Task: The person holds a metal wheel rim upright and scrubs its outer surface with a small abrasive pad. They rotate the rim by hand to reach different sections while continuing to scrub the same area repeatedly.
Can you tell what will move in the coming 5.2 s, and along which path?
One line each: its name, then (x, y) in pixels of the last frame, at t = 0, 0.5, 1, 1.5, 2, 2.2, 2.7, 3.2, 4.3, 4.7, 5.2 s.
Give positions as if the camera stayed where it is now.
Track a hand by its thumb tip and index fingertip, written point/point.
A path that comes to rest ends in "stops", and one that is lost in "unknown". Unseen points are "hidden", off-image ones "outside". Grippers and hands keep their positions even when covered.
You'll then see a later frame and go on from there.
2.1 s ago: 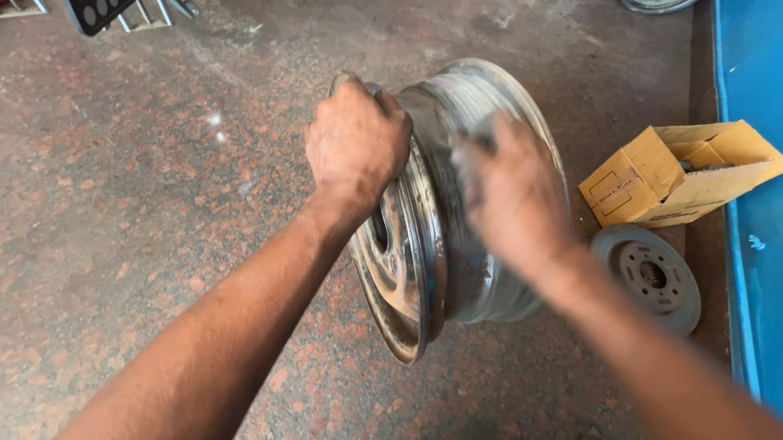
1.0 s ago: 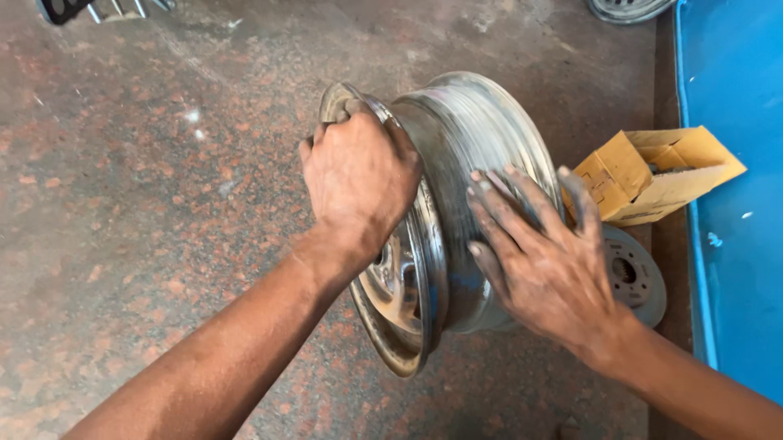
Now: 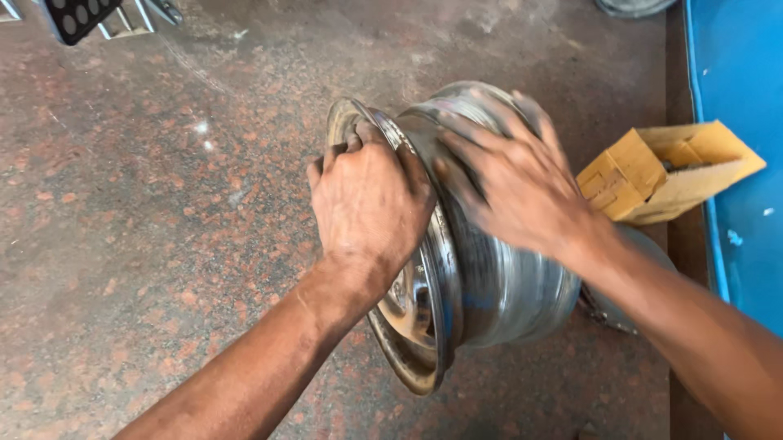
metal wheel rim: (460, 238) (451, 230) (448, 221) (455, 228) (450, 225) (450, 228) (447, 218) (448, 217) (447, 206) stops
left hand: (409, 149)/(378, 156) (397, 124)/(381, 133) (390, 130)/(375, 126) (394, 146)/(371, 144) (394, 133)/(373, 142) (395, 126)/(378, 143) (392, 104)/(370, 123) (390, 92)/(369, 121) (387, 78)/(368, 91) (384, 83)/(367, 98) (388, 85)/(368, 96)
right hand: (458, 186)/(460, 152) (461, 201)/(462, 154) (468, 213)/(461, 165) (463, 183)/(461, 147) (479, 238)/(467, 181) (479, 276)/(468, 215) (468, 229)/(467, 188) (450, 240)/(465, 180) (468, 233)/(477, 186) (449, 225)/(461, 175) (460, 210)/(477, 156)

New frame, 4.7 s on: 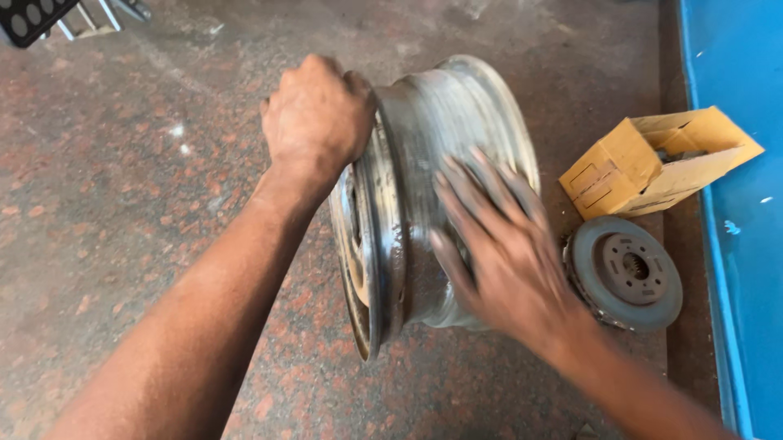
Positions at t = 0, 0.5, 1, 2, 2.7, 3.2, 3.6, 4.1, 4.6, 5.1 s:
metal wheel rim: (431, 203) (435, 202) (436, 201) (436, 209) (438, 229) (444, 258) (458, 249) (439, 209) (440, 203) (444, 205)
small gray abrasive pad: hidden hidden hidden hidden hidden (515, 229) (522, 300) (502, 217) (483, 139) (480, 136)
left hand: (354, 80)/(340, 97) (358, 81)/(341, 95) (356, 79)/(340, 96) (359, 88)/(346, 104) (365, 139)/(345, 151) (382, 163)/(327, 130) (378, 113)/(347, 109) (377, 126)/(349, 106) (380, 103)/(354, 90) (385, 102)/(361, 95)
right hand: (430, 224)/(440, 171) (441, 208)/(457, 150) (462, 207)/(458, 166) (486, 220)/(483, 175) (467, 222)/(444, 181) (492, 260)/(477, 229) (494, 327)/(492, 293) (441, 216)/(446, 159) (486, 174)/(464, 156) (520, 187)/(475, 147)

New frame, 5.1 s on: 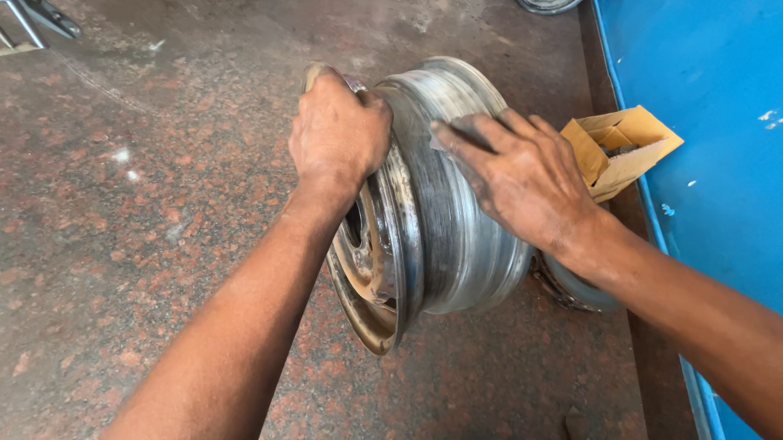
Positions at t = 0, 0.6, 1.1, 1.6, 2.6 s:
small gray abrasive pad: (458, 132) (487, 168) (461, 118) (482, 176) (481, 191)
left hand: (365, 101)/(337, 96) (369, 100)/(340, 92) (361, 119)/(348, 134) (356, 99)/(334, 98) (360, 110)/(335, 109)
right hand: (499, 179)/(454, 143) (496, 193)/(453, 167) (484, 168)/(440, 131) (486, 201)/(440, 173) (484, 230)/(449, 199)

